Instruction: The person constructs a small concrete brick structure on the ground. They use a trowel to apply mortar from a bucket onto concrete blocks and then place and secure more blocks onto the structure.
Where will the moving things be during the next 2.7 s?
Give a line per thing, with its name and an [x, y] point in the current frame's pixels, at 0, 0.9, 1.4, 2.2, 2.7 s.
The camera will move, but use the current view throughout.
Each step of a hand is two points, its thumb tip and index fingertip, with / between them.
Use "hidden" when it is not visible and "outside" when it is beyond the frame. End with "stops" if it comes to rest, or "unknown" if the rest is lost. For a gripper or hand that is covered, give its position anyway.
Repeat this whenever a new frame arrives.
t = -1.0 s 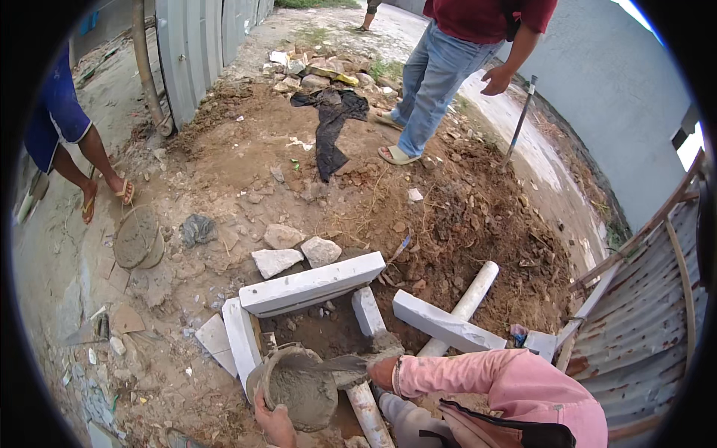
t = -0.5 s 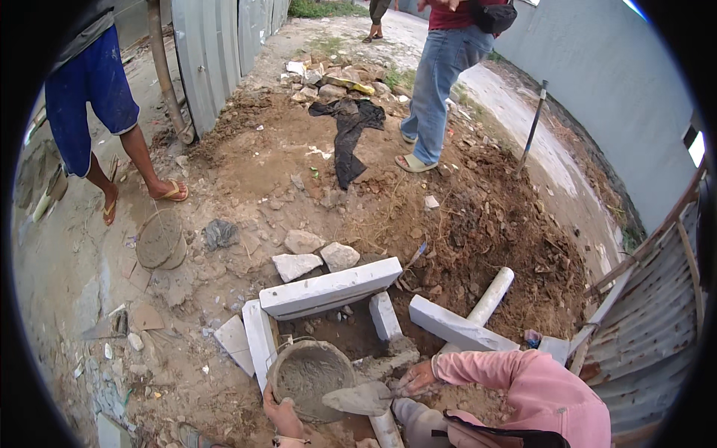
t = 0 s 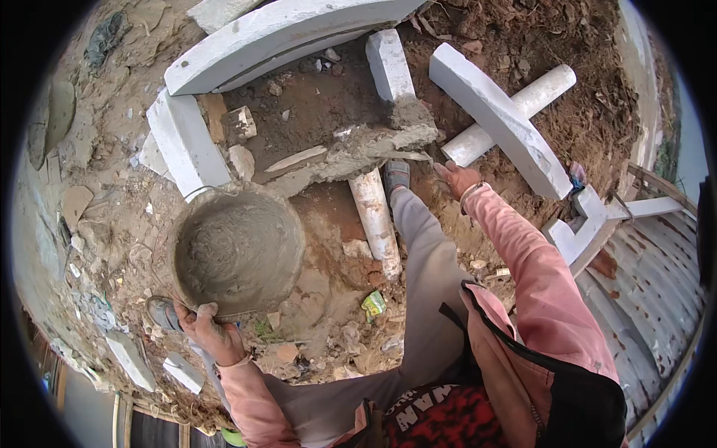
round bucket of mortar: [237, 251] [253, 242] [307, 252] [298, 251] [290, 266]
trowel with wooden handle: [421, 158] [462, 160] [346, 244] [324, 220] [329, 286]
left hand: [211, 308]/[181, 280] [218, 295]/[188, 268] [280, 286]/[260, 254] [283, 273]/[262, 246] [266, 295]/[247, 272]
right hand: [444, 190]/[436, 166] [469, 187]/[477, 185] [387, 268]/[375, 244] [387, 256]/[356, 233] [400, 291]/[372, 274]

